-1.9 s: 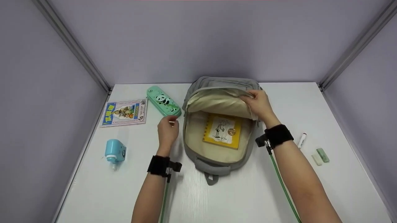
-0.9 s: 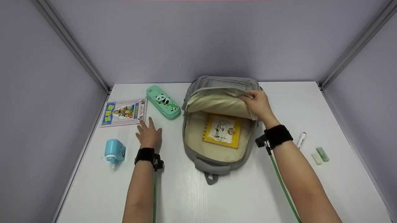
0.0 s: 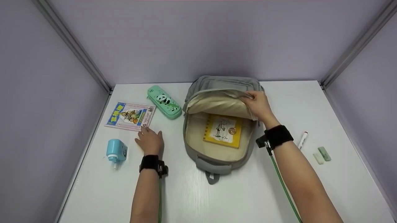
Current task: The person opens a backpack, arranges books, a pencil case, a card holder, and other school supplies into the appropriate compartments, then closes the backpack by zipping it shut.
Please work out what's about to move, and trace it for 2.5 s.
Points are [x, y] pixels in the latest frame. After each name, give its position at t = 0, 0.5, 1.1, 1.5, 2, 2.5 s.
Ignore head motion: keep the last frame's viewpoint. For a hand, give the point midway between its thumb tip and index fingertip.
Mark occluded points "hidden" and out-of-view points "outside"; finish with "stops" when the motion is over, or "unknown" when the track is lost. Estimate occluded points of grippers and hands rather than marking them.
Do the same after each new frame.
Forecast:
pink illustrated book: [130, 116] [137, 123] [149, 131] [149, 131] [150, 131] [152, 128]
left hand: [151, 130] [160, 142] [166, 153] [157, 149] [156, 149] [147, 147]

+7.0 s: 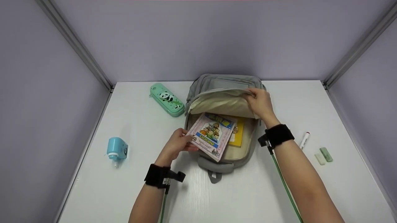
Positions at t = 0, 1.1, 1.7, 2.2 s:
pink illustrated book: [212, 134] [225, 126] stops
left hand: [190, 135] [209, 135] [204, 132] [189, 109]

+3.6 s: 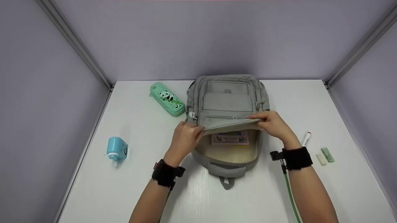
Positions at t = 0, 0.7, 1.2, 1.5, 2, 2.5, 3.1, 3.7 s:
left hand: [203, 130] [210, 140] [217, 142] [216, 142] [216, 142] [199, 129] [186, 119] [188, 122]
right hand: [253, 120] [247, 142] [240, 137] [236, 140] [235, 139] [238, 137] [238, 137] [224, 133]

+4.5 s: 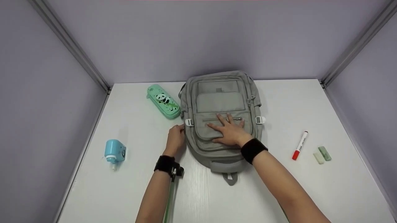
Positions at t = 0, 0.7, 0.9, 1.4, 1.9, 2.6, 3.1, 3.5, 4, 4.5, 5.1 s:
left hand: [184, 127] [185, 139] [185, 144] [188, 153] [189, 160] [200, 153] [202, 149] [201, 149] [198, 152] stops

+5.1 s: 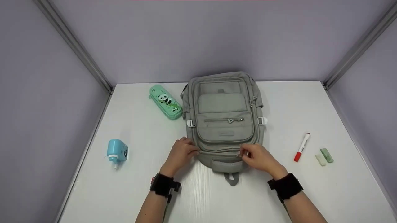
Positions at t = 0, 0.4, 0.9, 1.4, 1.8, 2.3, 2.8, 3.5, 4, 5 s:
left hand: [199, 152] [204, 151] [230, 157] [233, 158] [233, 160] [232, 160] [232, 161] [230, 164] [229, 166] [224, 152]
right hand: [241, 156] [247, 155] [245, 158] [249, 158] [261, 153] [262, 155] [267, 149] [270, 129] [268, 122] [264, 105]

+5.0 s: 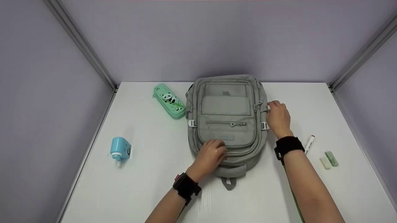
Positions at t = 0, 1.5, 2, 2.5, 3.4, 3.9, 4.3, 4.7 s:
right hand: [268, 107] [261, 112] [258, 116] [259, 124] [261, 138] [260, 146] [252, 152] [239, 157]

